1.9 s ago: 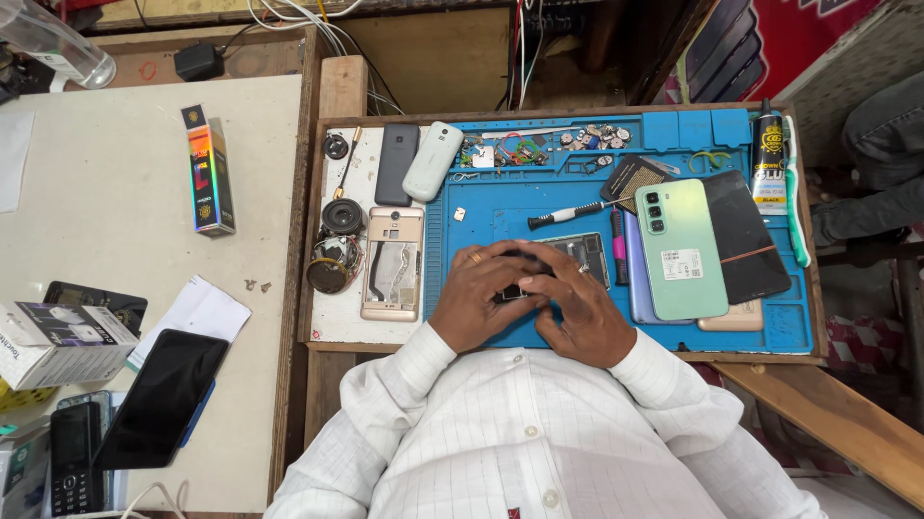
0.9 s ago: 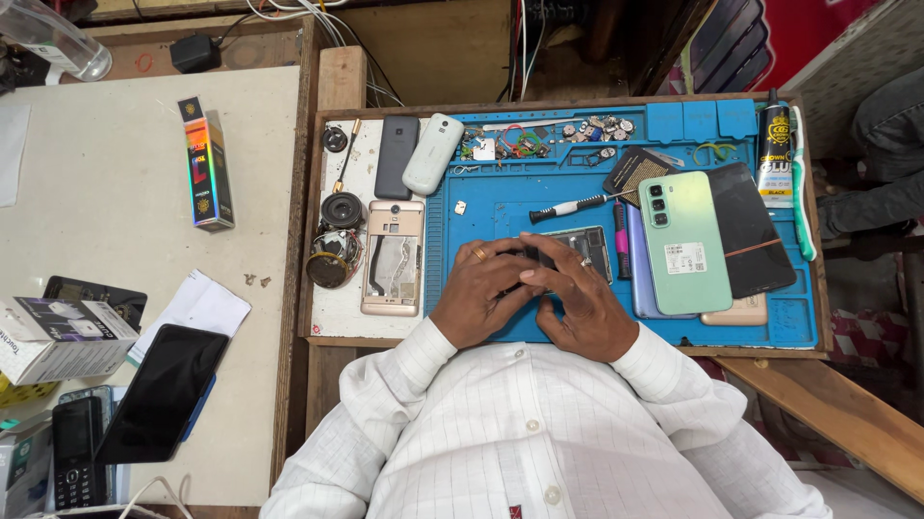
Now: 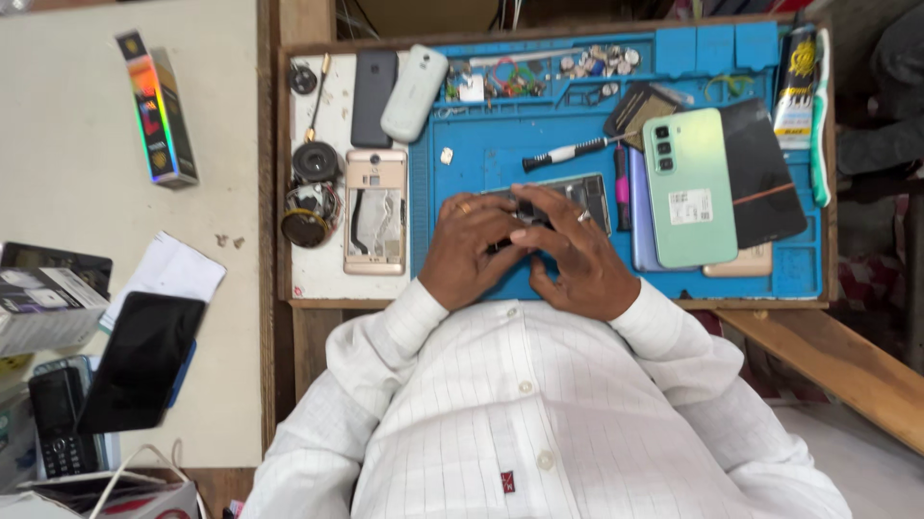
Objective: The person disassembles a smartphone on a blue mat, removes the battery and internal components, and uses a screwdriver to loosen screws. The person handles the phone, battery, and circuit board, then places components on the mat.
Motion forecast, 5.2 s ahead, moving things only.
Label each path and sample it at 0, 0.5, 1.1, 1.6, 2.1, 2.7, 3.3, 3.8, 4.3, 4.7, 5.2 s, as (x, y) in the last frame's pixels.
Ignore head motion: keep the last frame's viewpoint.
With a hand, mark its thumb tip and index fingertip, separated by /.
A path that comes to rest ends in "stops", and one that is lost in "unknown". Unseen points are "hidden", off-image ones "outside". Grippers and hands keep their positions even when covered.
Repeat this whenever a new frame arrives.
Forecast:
opened green smartphone: (549, 211) (549, 211) (520, 212) (513, 207) (483, 192) (461, 189) (487, 163) (490, 154) (492, 153) (489, 148) (483, 142)
copper precision screwdriver: hidden hidden (516, 219) (511, 211) hidden hidden hidden hidden hidden (563, 170) (559, 167)
narrow black speaker module: (595, 199) (595, 199) (595, 199) (595, 199) (511, 177) (496, 190) (513, 191) (496, 182) (509, 176) (505, 169) (497, 163)
black motherboard cover plate: hidden (491, 225) (491, 225) (491, 225) (432, 198) (398, 179) (418, 135) (406, 121) (406, 120) (402, 112) (393, 102)
left hand: (530, 247)/(526, 231) (523, 268)/(532, 219) (493, 260)/(482, 189) (485, 255)/(474, 183) (455, 242)/(438, 165) (408, 207)/(390, 145) (397, 151)/(418, 118) (394, 138)/(417, 105) (436, 173)/(406, 90) (430, 167)/(402, 86) (426, 158)/(395, 83)
right hand: (533, 258)/(518, 233) (540, 253)/(530, 226) (509, 236)/(518, 199) (503, 228)/(515, 188) (571, 188)/(608, 152) (532, 196)/(531, 166) (530, 198)/(542, 150) (522, 187)/(530, 142) (532, 177)/(541, 136) (529, 174)/(539, 130) (523, 169)/(534, 125)

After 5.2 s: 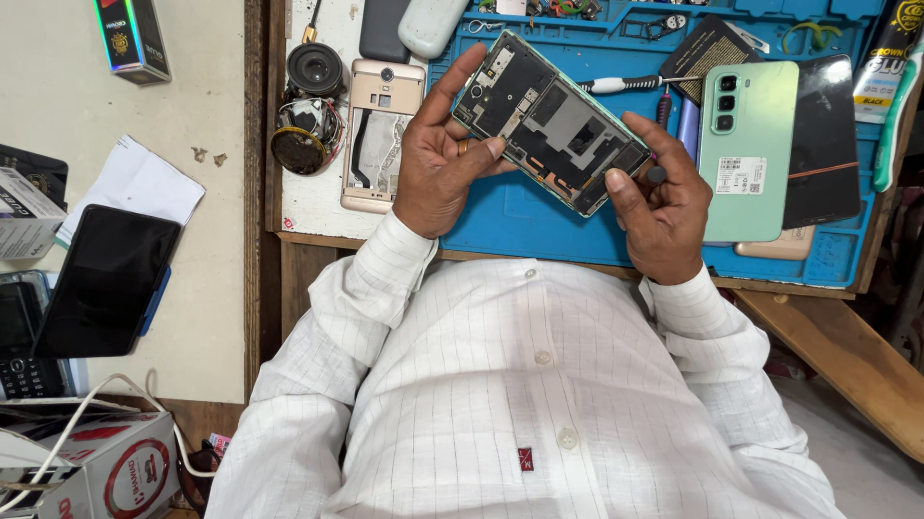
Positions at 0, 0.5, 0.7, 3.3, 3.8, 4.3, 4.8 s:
opened green smartphone: (550, 124) (535, 126) (528, 128) (468, 133) (471, 117) stops
copper precision screwdriver: (654, 176) (637, 194) (627, 199) hidden hidden (501, 118) (475, 127)
narrow black speaker module: (611, 177) (594, 181) (588, 182) hidden hidden hidden hidden
black motherboard cover plate: (497, 87) (478, 86) (469, 82) (425, 141) (427, 126) (417, 125) (417, 125)
left hand: (498, 145)/(474, 47) (475, 143)/(453, 45) (466, 143)/(444, 43) unknown
right hand: (612, 174)/(630, 120) (594, 185)/(619, 129) (584, 187)/(611, 129) (495, 148)/(506, 99) (511, 114)/(529, 57) (500, 126)/(521, 60) (476, 127)/(487, 67)

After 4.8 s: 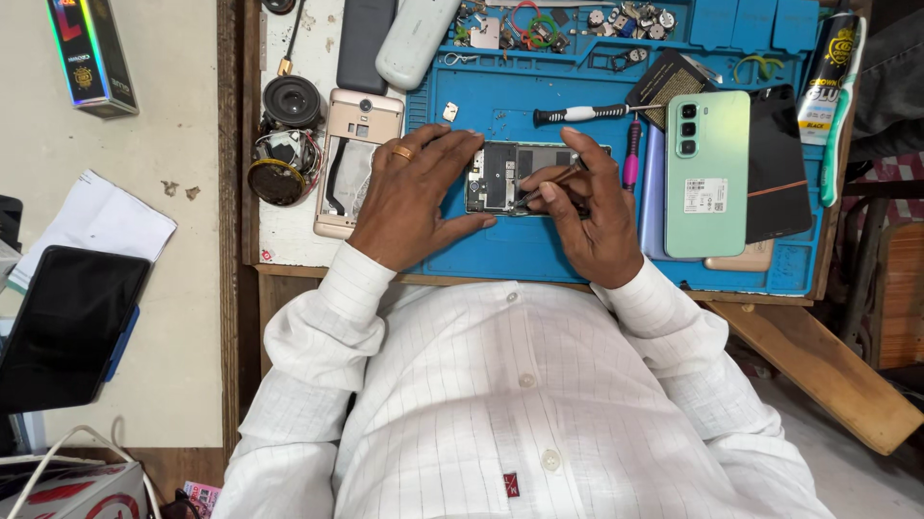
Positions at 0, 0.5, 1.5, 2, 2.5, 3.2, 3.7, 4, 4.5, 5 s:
opened green smartphone: (537, 179) (536, 184) (539, 186) (535, 187) (533, 187) (534, 187) (531, 190) (531, 190) (532, 189) (530, 198)
copper precision screwdriver: (549, 186) (540, 192) (535, 198) (563, 187) (570, 184) (583, 183) (577, 184) (559, 194) (538, 202) (541, 210)
left hand: (491, 225)/(479, 133) (491, 236)/(477, 136) (487, 239)/(477, 148) (487, 240)/(474, 149) (487, 239)/(471, 148) (482, 242)/(476, 147) (481, 243)/(473, 145) (480, 243)/(474, 145) (482, 243)/(476, 146) (481, 249)/(475, 155)
right hand: (548, 185)/(565, 132) (537, 195)/(550, 149) (531, 206)/(541, 166) (543, 196)/(586, 143) (549, 193)/(598, 140) (563, 188)/(620, 140) (556, 191)/(608, 144) (541, 200)/(580, 147) (522, 214)/(546, 161) (527, 215)/(551, 170)

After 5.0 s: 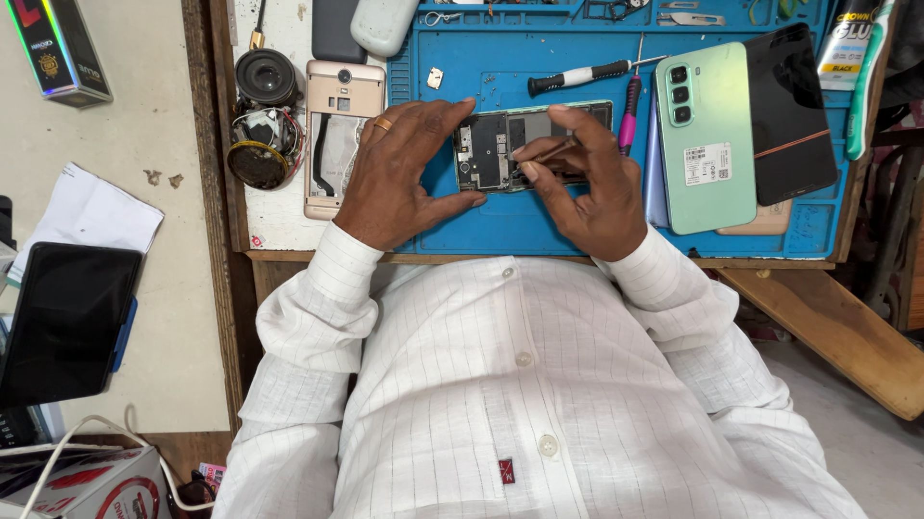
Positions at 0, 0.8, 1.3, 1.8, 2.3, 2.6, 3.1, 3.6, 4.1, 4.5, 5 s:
opened green smartphone: (533, 147) (533, 151) (528, 155) (529, 157) (529, 156) (528, 156) (523, 156) (521, 156) (526, 164) (515, 156) (510, 160)
copper precision screwdriver: (546, 157) (514, 182) (554, 156) (537, 166) (531, 174) (527, 177) (519, 179) (515, 183) (573, 152) (572, 152) (633, 135)
narrow black speaker module: (601, 121) (601, 121) (601, 121) (601, 121) (601, 121) (601, 121) (601, 121) (601, 121) (586, 129) (576, 134) (565, 152)
black motherboard cover plate: (482, 151) (482, 151) (482, 151) (482, 151) (482, 151) (482, 151) (482, 151) (482, 151) (471, 176) (462, 173) (459, 177)
left hand: (482, 209)/(470, 100) (479, 212)/(469, 111) (479, 217)/(471, 118) (481, 215)/(462, 132) (480, 213)/(463, 130) (477, 216)/(461, 133) (475, 214)/(458, 132) (471, 218)/(454, 135) (468, 226)/(464, 138) (461, 226)/(456, 129) (468, 235)/(462, 120)
right hand: (530, 166)/(555, 109) (506, 201)/(510, 167) (533, 166)/(569, 107) (518, 183)/(542, 117) (514, 187)/(532, 132) (511, 191)/(524, 140) (500, 197)/(521, 148) (508, 202)/(510, 157) (550, 163)/(602, 115) (549, 161)/(601, 115) (606, 135)/(700, 95)

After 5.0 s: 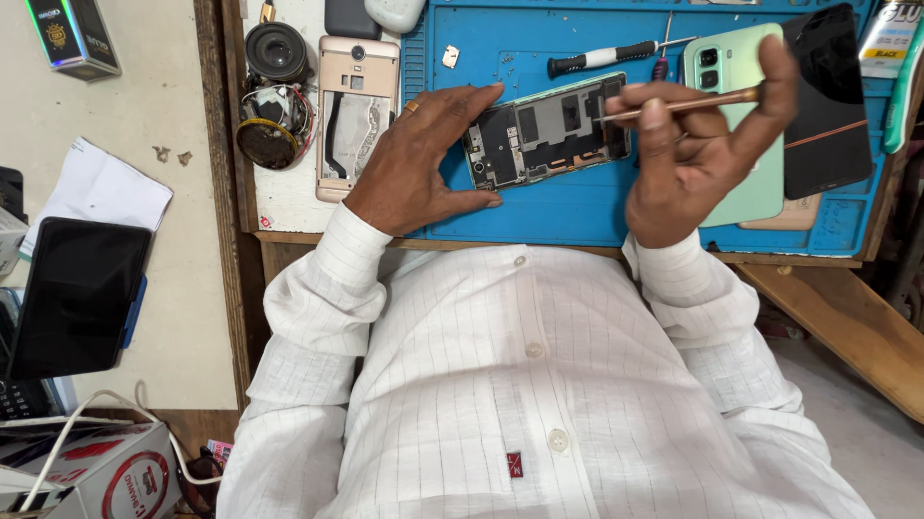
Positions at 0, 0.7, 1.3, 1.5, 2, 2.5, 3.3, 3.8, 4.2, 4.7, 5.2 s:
opened green smartphone: (546, 133) (513, 140) (524, 150) (503, 182) (472, 155) (450, 117) (376, 38) (433, 53) (538, 69) (536, 88) (555, 93)
copper precision screwdriver: (681, 105) (735, 92) (732, 94) (646, 126) (567, 156) (563, 153) (544, 159) (593, 118) (637, 116) (640, 125) (644, 126)
narrow black speaker module: (615, 118) (596, 131) (616, 152) (605, 159) (578, 176) (553, 192) (511, 194) (509, 180) stops
black motherboard cover plate: (494, 148) (460, 150) (466, 147) hidden hidden hidden (303, 22) (360, 18) (471, 38) (474, 54) (493, 57)
left hand: (498, 211)/(497, 88) (452, 204)/(460, 97) (452, 181)/(468, 93) (425, 168)/(447, 129) (420, 135)/(410, 134) (402, 87)/(364, 91) (290, 34)/outside (339, 18)/outside (478, 69)/(441, 4) (484, 99)/outside (485, 103)/outside
right hand: (652, 105)/(760, 60) (718, 84)/(837, 55) (717, 88)/(792, 36) (618, 119)/(644, 65) (562, 153)/(554, 133) (521, 239)/(542, 115) (526, 214)/(532, 181) (560, 124)/(563, 99) (631, 96)/(623, 106) (612, 123)/(623, 125) (616, 126)/(628, 125)

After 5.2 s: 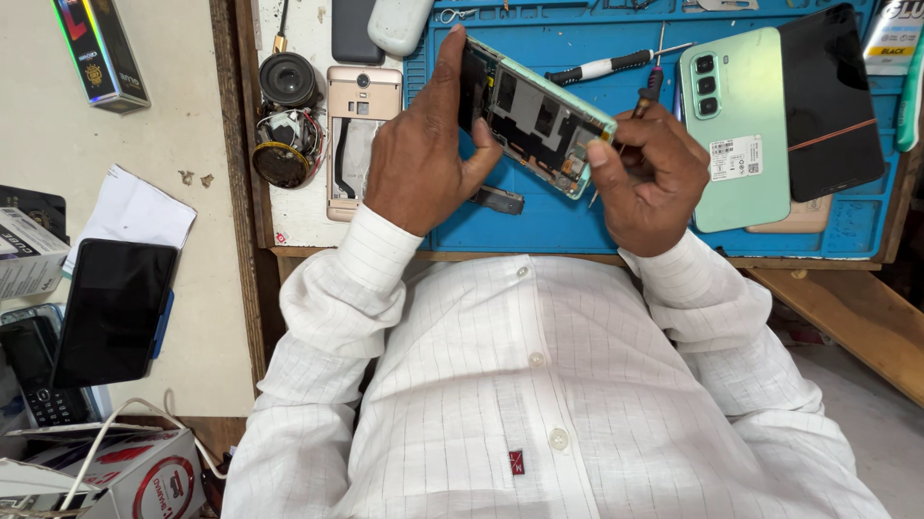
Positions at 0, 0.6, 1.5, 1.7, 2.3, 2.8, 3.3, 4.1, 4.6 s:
opened green smartphone: (534, 117) (540, 112) (528, 108) (529, 110) (588, 69) (582, 82) (585, 85) (526, 103) (492, 123)
copper precision screwdriver: (621, 144) (651, 120) (640, 136) (642, 127) (690, 109) (687, 113) (686, 112) (629, 134) (586, 165)
black motherboard cover plate: (475, 87) (468, 86) (448, 90) (446, 94) (443, 143) (489, 177) (493, 182) (458, 195) (458, 195)
left hand: (472, 128)/(448, 29) (501, 131)/(438, 36) (491, 120)/(426, 72) (487, 120)/(427, 70) (460, 173)/(430, 113) (488, 213)/(488, 146) (492, 222)/(490, 153) (416, 117)/(431, 122) (391, 102)/(405, 116)
right hand: (593, 146)/(607, 143) (627, 126)/(630, 133) (620, 125)/(628, 132) (624, 119)/(630, 117) (705, 86)/(687, 101) (701, 96)/(682, 108) (700, 96)/(681, 108) (628, 126)/(623, 119) (569, 162)/(566, 163)

